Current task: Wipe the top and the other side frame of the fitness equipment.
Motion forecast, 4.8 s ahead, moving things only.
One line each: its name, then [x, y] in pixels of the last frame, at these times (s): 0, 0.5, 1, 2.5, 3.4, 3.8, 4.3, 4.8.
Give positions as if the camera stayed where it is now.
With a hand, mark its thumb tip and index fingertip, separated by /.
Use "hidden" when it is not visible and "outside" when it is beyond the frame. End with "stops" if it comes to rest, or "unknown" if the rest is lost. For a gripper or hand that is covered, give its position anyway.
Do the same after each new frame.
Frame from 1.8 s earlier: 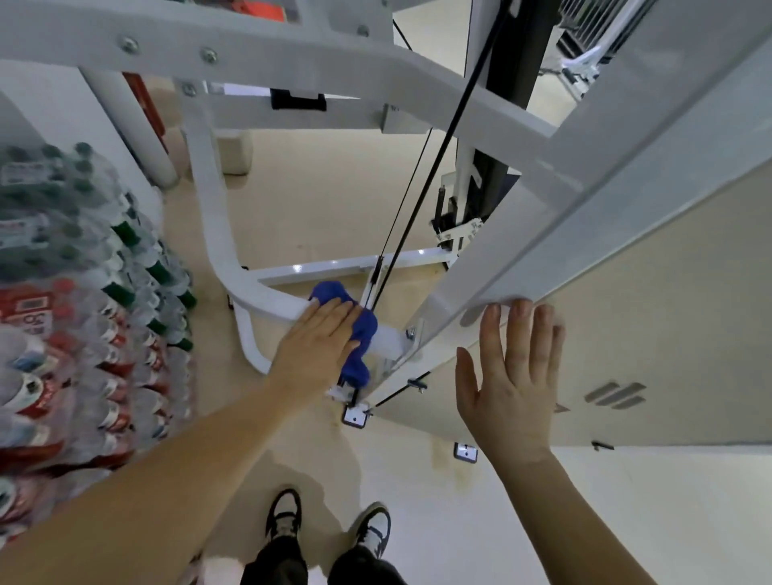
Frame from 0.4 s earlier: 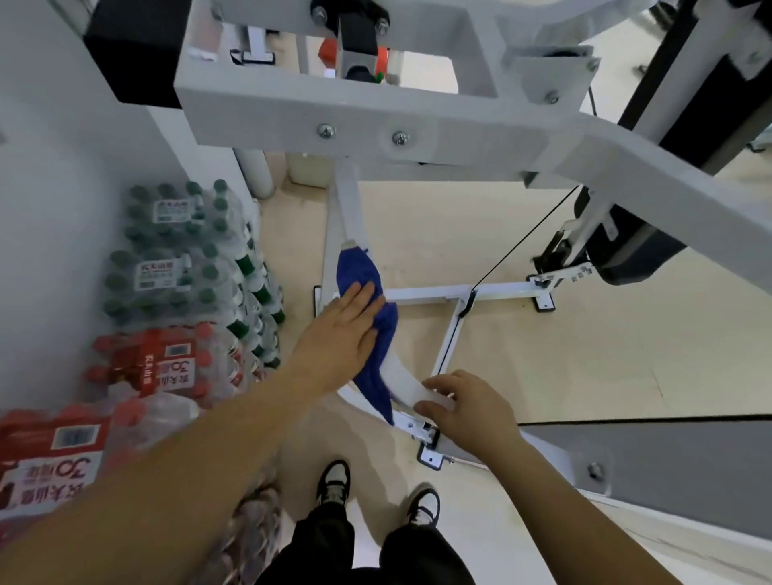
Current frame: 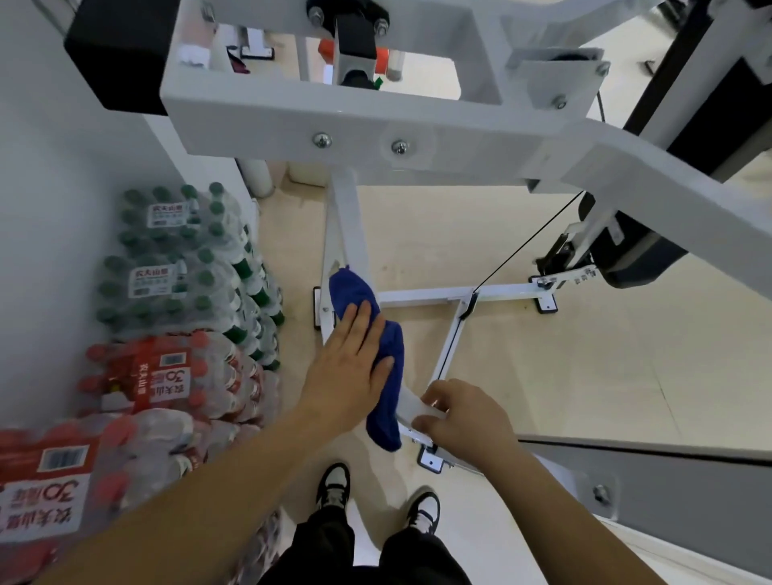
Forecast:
blue cleaning cloth: [381, 347] [379, 334] [368, 286] [367, 267] [499, 517] [526, 496] [512, 478] [488, 482]
left hand: [387, 356]/[377, 316] [381, 328]/[375, 295] [371, 279]/[368, 244] [376, 291]/[381, 267] [485, 510]/[494, 512] [523, 500]/[533, 494] [506, 467]/[520, 460] [482, 470]/[492, 456]
right hand: [414, 415]/[422, 400] [413, 418]/[423, 398] [411, 285]/[412, 281] [437, 324]/[428, 323] [560, 568]/[566, 543] [522, 532]/[553, 516] [511, 500]/[538, 495] [500, 485]/[521, 485]

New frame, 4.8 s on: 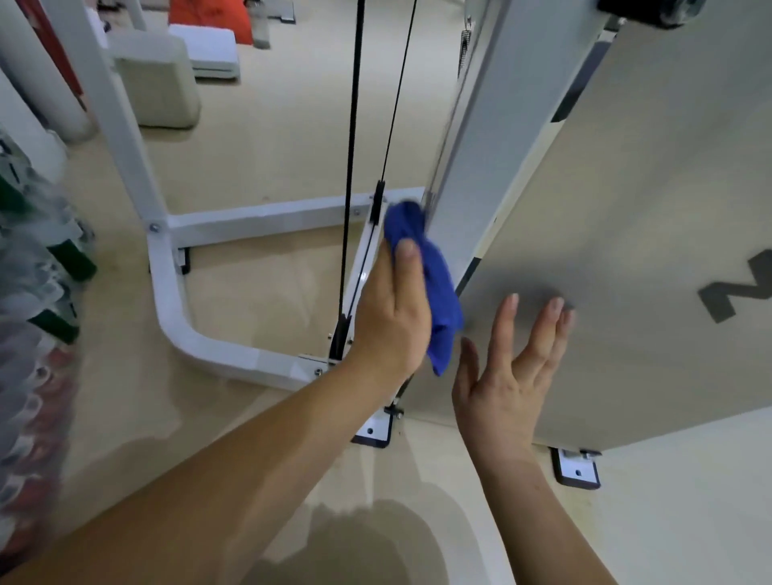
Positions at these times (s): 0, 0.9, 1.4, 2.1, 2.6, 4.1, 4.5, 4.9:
blue cleaning cloth: [432, 283] [391, 361] [393, 366] [392, 367] [360, 398] [356, 457] [317, 394] [334, 392]
left hand: [406, 236]/[425, 217] [405, 356]/[391, 326] [399, 361]/[381, 335] [400, 360]/[387, 322] [369, 416]/[363, 405] [346, 475]/[372, 454] [302, 397]/[313, 383] [313, 410]/[333, 399]
right hand: [472, 336]/[513, 297] [473, 325]/[508, 297] [458, 351]/[518, 332] [438, 362]/[494, 348] [439, 370]/[486, 354] [410, 404]/[449, 383] [337, 433]/[335, 424] [344, 405]/[334, 406]

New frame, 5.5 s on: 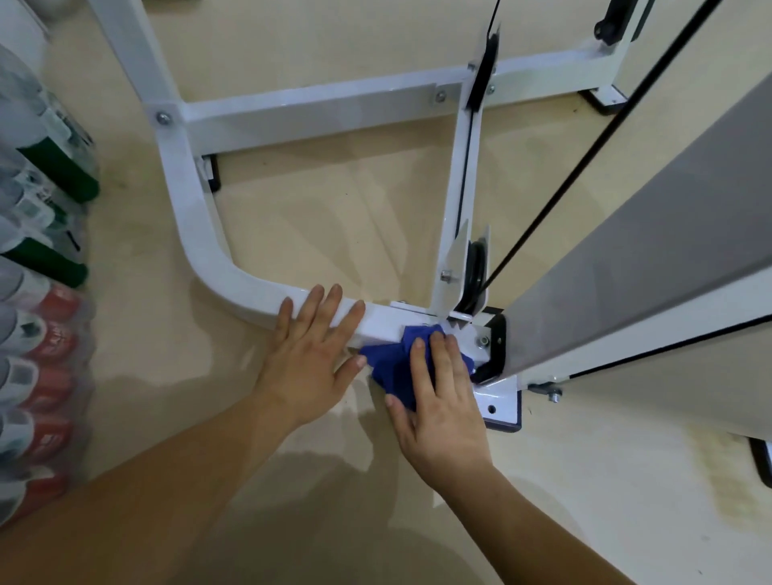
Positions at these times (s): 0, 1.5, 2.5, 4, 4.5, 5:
blue cleaning cloth: [410, 362] [318, 319] [248, 296] [179, 169] [163, 181] [160, 168]
left hand: [361, 356]/[355, 304] [225, 301]/[221, 278] [171, 339]/[146, 296] [168, 319]/[143, 274] stops
right hand: [394, 391]/[425, 341] [295, 305]/[323, 297] [216, 291]/[232, 250] [157, 175]/[166, 136] [150, 200]/[162, 170] [134, 199]/[152, 188]

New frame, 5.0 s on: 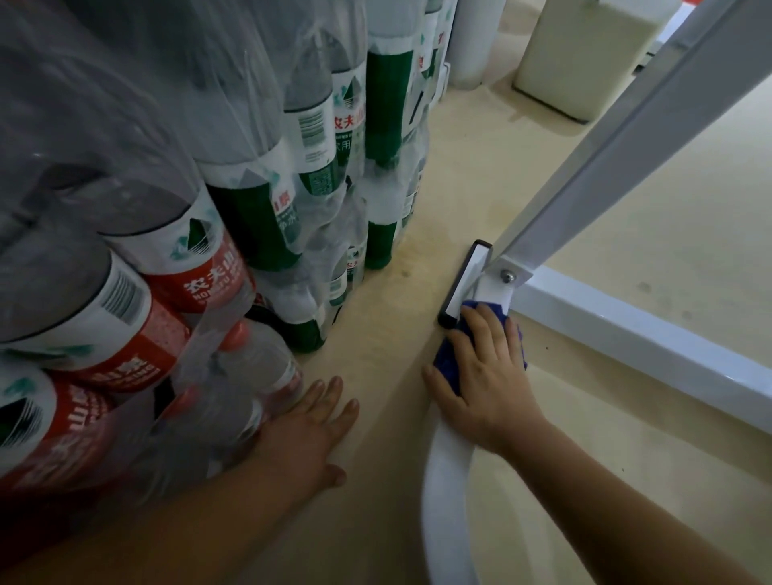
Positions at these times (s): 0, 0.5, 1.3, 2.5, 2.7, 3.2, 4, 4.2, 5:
blue cleaning cloth: [473, 340] [484, 329] [459, 368] outside outside [606, 561] outside outside outside
left hand: [347, 469]/[361, 392] [345, 470]/[360, 394] [345, 472]/[359, 395] [465, 426]/[464, 376] [494, 476]/[486, 406] [479, 484]/[487, 404] [642, 518]/[658, 478] [588, 497]/[616, 453] [581, 489]/[629, 433]
right hand: [428, 364]/[442, 337] [436, 342]/[443, 348] [458, 362]/[448, 342] [563, 551]/[549, 542] [646, 554]/[622, 544] [661, 498]/[646, 492] outside outside outside

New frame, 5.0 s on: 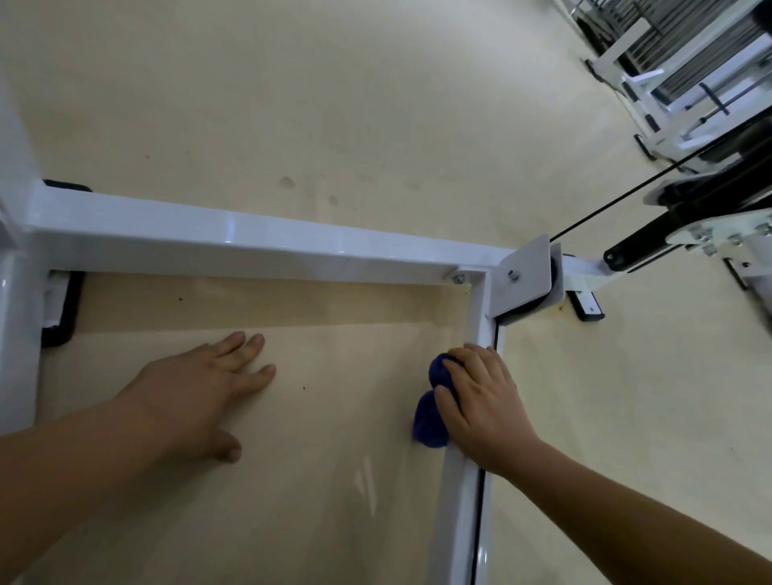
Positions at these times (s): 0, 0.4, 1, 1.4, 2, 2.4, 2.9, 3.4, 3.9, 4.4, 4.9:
blue cleaning cloth: [437, 400] [447, 348] [436, 383] [438, 392] outside [426, 503] [435, 465] [443, 426] [387, 349] [431, 231] [351, 235]
left hand: [253, 446]/[288, 353] [250, 447]/[286, 355] [245, 446]/[280, 353] [248, 448]/[282, 355] [242, 537]/[266, 443] [241, 528]/[268, 435] [240, 528]/[269, 434] [239, 526]/[272, 434] [228, 422]/[240, 341] [236, 400]/[266, 330] [238, 397]/[268, 328]
right hand: [445, 386]/[446, 374] [446, 328]/[454, 329] [446, 363]/[447, 372] [447, 366]/[450, 380] outside/[413, 564] [437, 502]/[432, 484] [442, 480]/[437, 444] [442, 440]/[451, 427] [408, 341]/[408, 358] [447, 223]/[449, 228] [346, 255]/[359, 232]

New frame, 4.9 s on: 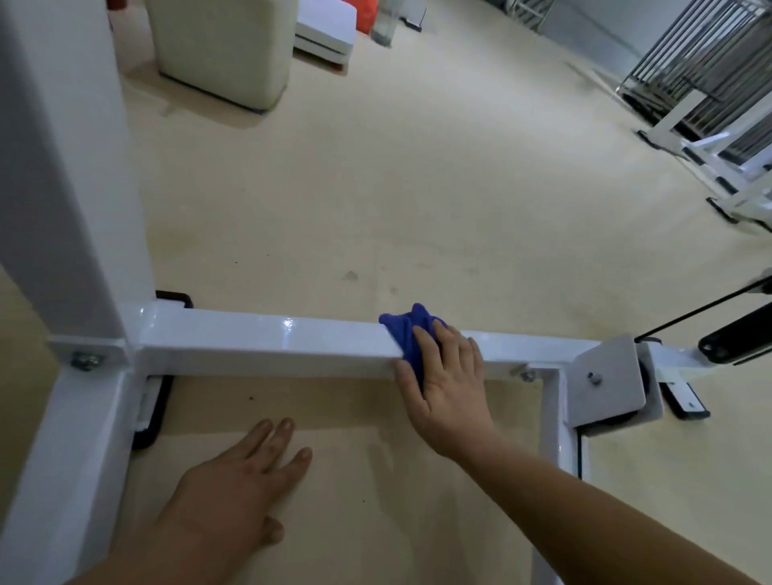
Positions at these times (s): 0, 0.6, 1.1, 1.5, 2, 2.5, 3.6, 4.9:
blue cleaning cloth: [414, 337] [357, 340] [398, 338] [243, 330] [222, 327] [196, 330] [461, 395] [328, 400]
left hand: [296, 514]/[329, 434] [293, 519]/[322, 436] [240, 512]/[265, 464] [115, 460]/[149, 416] [99, 443]/[127, 404] [97, 442]/[127, 405] [143, 456]/[180, 414] [121, 466]/[176, 416]
right hand: [409, 360]/[421, 331] [345, 360]/[367, 322] [386, 347]/[411, 321] [238, 339]/[262, 306] [237, 334]/[249, 308] [180, 355]/[214, 309] [466, 374]/[496, 369] [347, 395]/[404, 369]

